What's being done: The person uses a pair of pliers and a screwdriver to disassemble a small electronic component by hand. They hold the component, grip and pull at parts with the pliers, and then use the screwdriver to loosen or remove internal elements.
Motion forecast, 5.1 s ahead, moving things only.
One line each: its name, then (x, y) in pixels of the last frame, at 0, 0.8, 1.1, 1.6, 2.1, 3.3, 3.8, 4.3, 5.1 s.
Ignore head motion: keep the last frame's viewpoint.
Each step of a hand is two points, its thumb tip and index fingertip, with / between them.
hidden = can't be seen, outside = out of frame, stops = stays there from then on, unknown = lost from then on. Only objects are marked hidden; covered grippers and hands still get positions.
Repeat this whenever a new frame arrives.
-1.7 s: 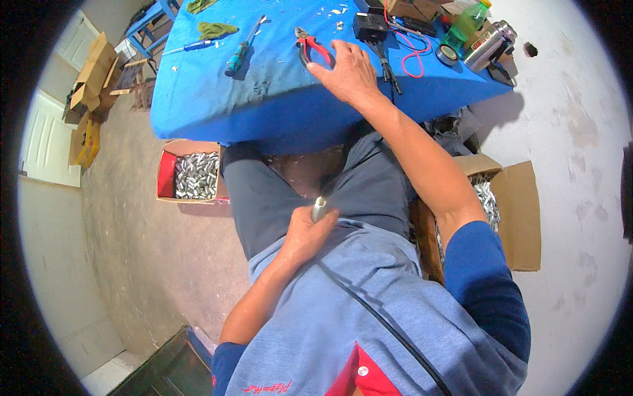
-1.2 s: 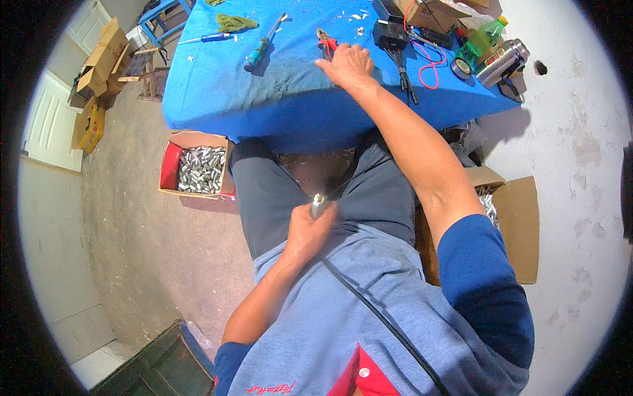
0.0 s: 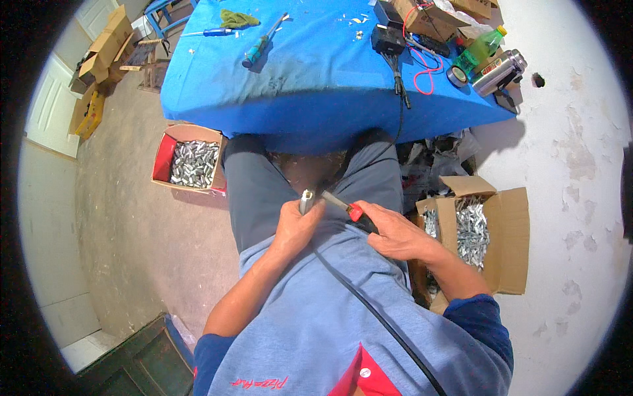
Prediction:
red and black pliers: (352, 210) (341, 211) (342, 213) (341, 213) (342, 212) (345, 213) (340, 212) (365, 69) (339, 49)
left hand: (322, 203)/(317, 220) (319, 208)/(326, 210) (319, 207)/(321, 212) (320, 204)/(314, 211) (321, 204)/(316, 212) (325, 208)/(321, 221) (320, 203)/(316, 216) (319, 194)/(313, 205) (312, 204)/(309, 206)
right hand: (375, 234)/(357, 204) (359, 236)/(349, 208) (359, 238)/(348, 212) (358, 240)/(343, 215) (360, 236)/(342, 215) (361, 233)/(349, 209) (358, 233)/(348, 206) (370, 88)/(373, 82) (295, 183)/(305, 192)

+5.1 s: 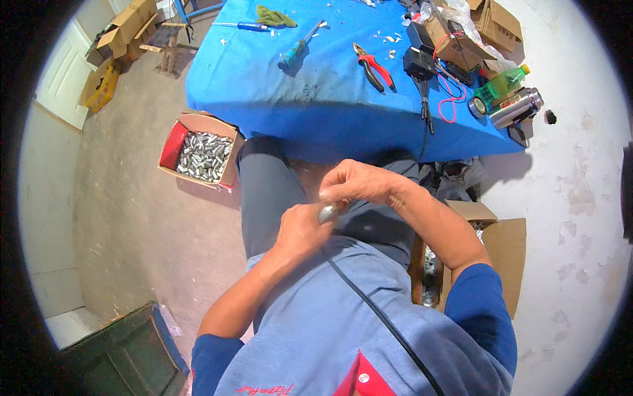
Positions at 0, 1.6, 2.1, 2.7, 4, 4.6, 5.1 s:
left hand: (332, 216)/(327, 217) (333, 204)/(330, 214) (369, 206)/(360, 210) (370, 213)/(358, 215) (366, 207)/(353, 212) (364, 202)/(351, 207) (284, 154)/(279, 172)
right hand: (320, 195)/(328, 204) (258, 205)/(255, 199) outside outside outside outside (377, 49)/(379, 50)

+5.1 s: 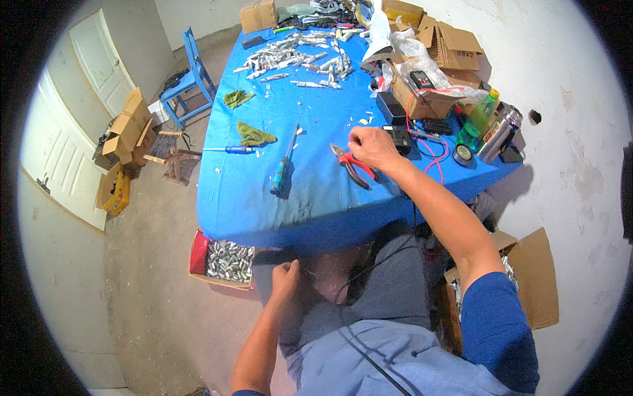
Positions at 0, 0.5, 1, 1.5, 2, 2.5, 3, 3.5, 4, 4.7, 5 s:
teal-handled screwdriver: (286, 161) (286, 161) (286, 161) (286, 161) (286, 161) (286, 161) (286, 161) (286, 161) (286, 161) (283, 160) (294, 150)
long white and silver component: hidden (330, 85) (332, 87) (309, 123) (313, 205) (319, 222) (321, 220) (320, 216) (314, 212) stops
left hand: (299, 260)/(299, 275) (335, 273)/(327, 279) (323, 270)/(317, 263) (310, 262)/(305, 267) (287, 246)/(300, 260) (312, 232)/(320, 250) (322, 230)/(325, 247) (308, 227)/(320, 246) (299, 222)/(313, 239) stops
right hand: (350, 146)/(353, 145) (344, 100)/(345, 96) (339, 92)/(343, 88) (328, 127)/(326, 121) (330, 198)/(324, 191) (331, 211)/(322, 206) (332, 203)/(321, 202) (327, 201)/(319, 197) (351, 176)/(349, 169) (270, 183)/(272, 176) (299, 172)/(296, 166)

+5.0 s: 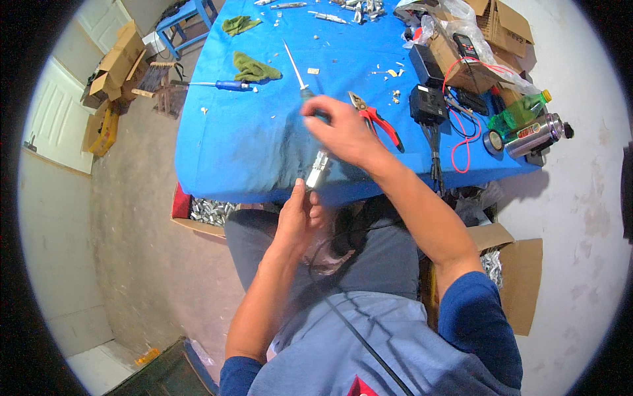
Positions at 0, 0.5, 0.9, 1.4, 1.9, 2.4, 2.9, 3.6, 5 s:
teal-handled screwdriver: (306, 92) (405, 206) (395, 206) (397, 205) (398, 202) (393, 198) (404, 207) (407, 213) (401, 211)
left hand: (299, 179)/(312, 200) (298, 181)/(309, 203) (299, 180)/(309, 203) (300, 180)/(309, 204) (299, 179)/(307, 205) (298, 179)/(304, 208) (300, 179)/(308, 209) (316, 183)/(318, 207) (307, 183)/(318, 209)
right hand: (309, 122)/(306, 113) (428, 220)/(421, 205) (415, 227)/(413, 207) (418, 228)/(415, 209) (420, 222)/(414, 204) (417, 219)/(409, 202) (431, 222)/(423, 204) (428, 229)/(422, 213) (422, 231)/(418, 212)

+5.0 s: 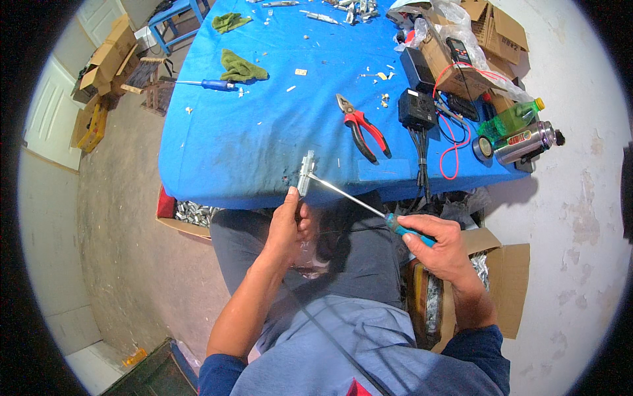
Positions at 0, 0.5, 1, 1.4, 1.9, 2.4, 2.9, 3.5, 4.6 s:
teal-handled screwdriver: (386, 218) (383, 212) (384, 213) (386, 214) (370, 209) (373, 195) (366, 195) (371, 191) (392, 210)
left hand: (291, 187)/(302, 214) (291, 187)/(299, 216) (289, 186)/(295, 216) (288, 186)/(293, 216) (287, 185)/(291, 216) (291, 183)/(292, 214) (301, 190)/(295, 214) (312, 187)/(304, 213) (314, 185)/(308, 211)

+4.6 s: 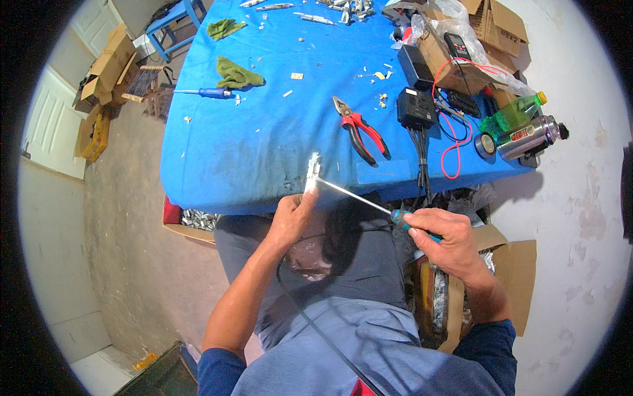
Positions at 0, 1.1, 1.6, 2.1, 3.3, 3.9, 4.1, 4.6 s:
teal-handled screwdriver: (392, 214) (390, 197) (386, 194) (386, 192) (383, 209) (385, 202) (378, 198) (378, 191)
long white and silver component: (313, 176) (309, 172) (309, 174) (302, 174) (304, 175) (299, 173) stops
left hand: (314, 190)/(309, 216) (313, 187)/(313, 213) (310, 189)/(306, 217) (304, 187)/(295, 215) (310, 186)/(307, 213) (300, 188)/(297, 216) stops
right hand: (414, 231)/(410, 217) (415, 205)/(406, 195) (412, 203)/(402, 189) (408, 200)/(400, 191) (408, 224)/(401, 209) (408, 215)/(401, 202) (403, 211)/(396, 200) (403, 197)/(394, 189)

